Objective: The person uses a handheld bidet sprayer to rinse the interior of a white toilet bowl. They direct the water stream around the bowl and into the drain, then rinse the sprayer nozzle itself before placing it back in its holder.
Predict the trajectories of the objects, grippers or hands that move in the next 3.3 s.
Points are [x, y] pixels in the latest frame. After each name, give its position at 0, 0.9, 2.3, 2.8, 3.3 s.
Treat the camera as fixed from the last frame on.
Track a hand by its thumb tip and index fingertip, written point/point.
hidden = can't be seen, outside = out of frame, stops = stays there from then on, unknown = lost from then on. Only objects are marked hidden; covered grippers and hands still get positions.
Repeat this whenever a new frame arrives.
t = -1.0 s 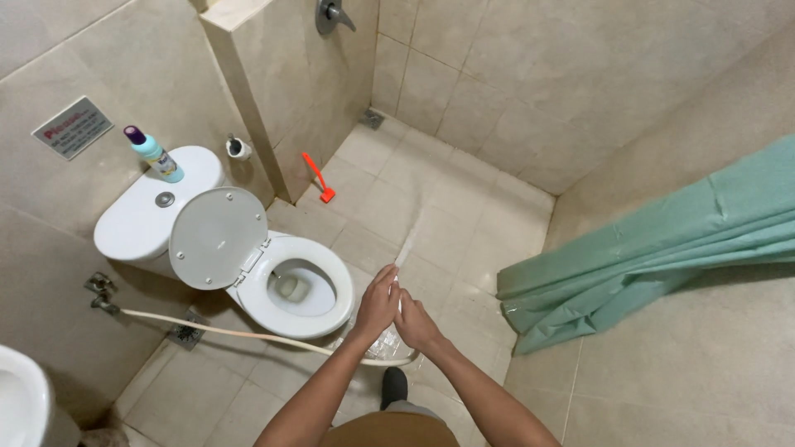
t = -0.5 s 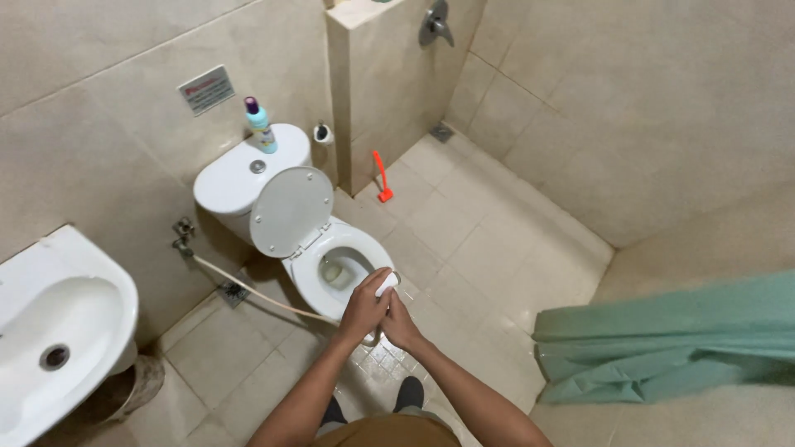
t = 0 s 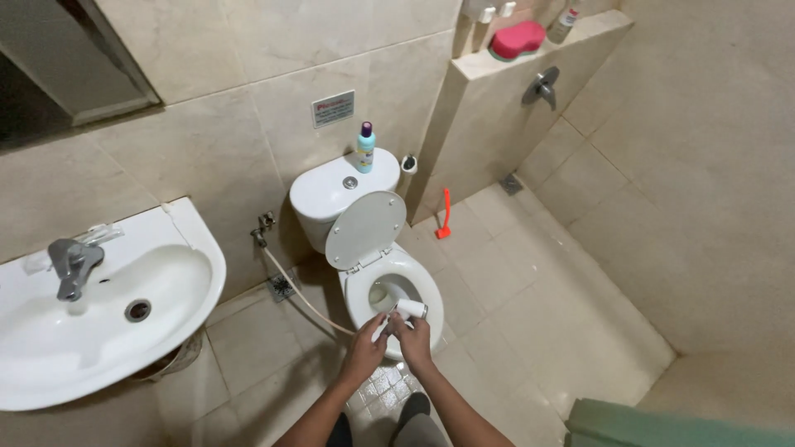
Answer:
white handheld bidet sprayer with hose: [402, 312] [383, 295] [286, 247] [284, 241] [278, 242]
left hand: [385, 334]/[383, 312] [381, 299]/[378, 281] [279, 251]/[273, 240] [283, 252]/[275, 237] [287, 247]/[273, 238]
right hand: [395, 314]/[391, 318] [384, 310]/[379, 293] [285, 250]/[284, 235] [283, 244]/[282, 229] [276, 243]/[280, 233]

